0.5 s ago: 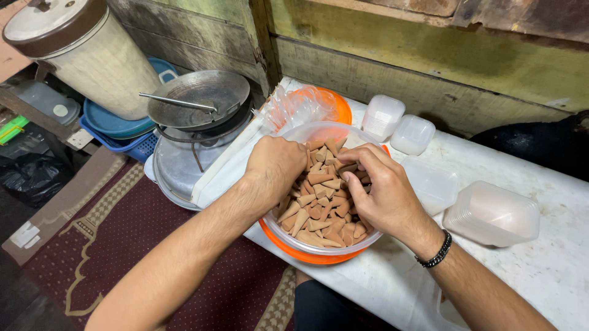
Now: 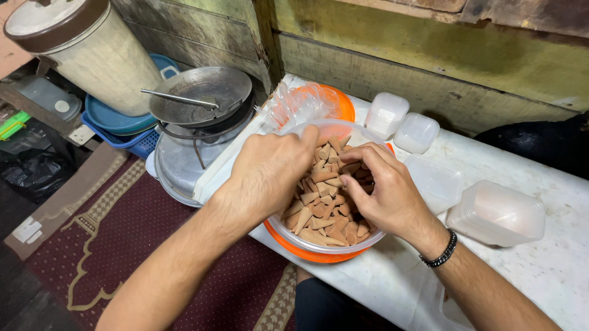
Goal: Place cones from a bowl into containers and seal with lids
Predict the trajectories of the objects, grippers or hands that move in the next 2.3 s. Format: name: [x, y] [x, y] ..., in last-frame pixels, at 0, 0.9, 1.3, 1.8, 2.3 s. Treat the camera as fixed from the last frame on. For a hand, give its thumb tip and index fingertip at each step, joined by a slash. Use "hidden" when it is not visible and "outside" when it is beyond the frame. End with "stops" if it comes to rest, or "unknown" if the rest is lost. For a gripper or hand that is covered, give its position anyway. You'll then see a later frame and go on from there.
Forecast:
left hand: [289, 164]/[299, 151] [304, 158]/[304, 145] [307, 155]/[306, 135] [326, 151]/[324, 129] [304, 153]/[314, 148]
right hand: [346, 177]/[342, 159] [346, 178]/[356, 163] [347, 178]/[356, 164] [347, 175]/[360, 164] [347, 176]/[360, 165]

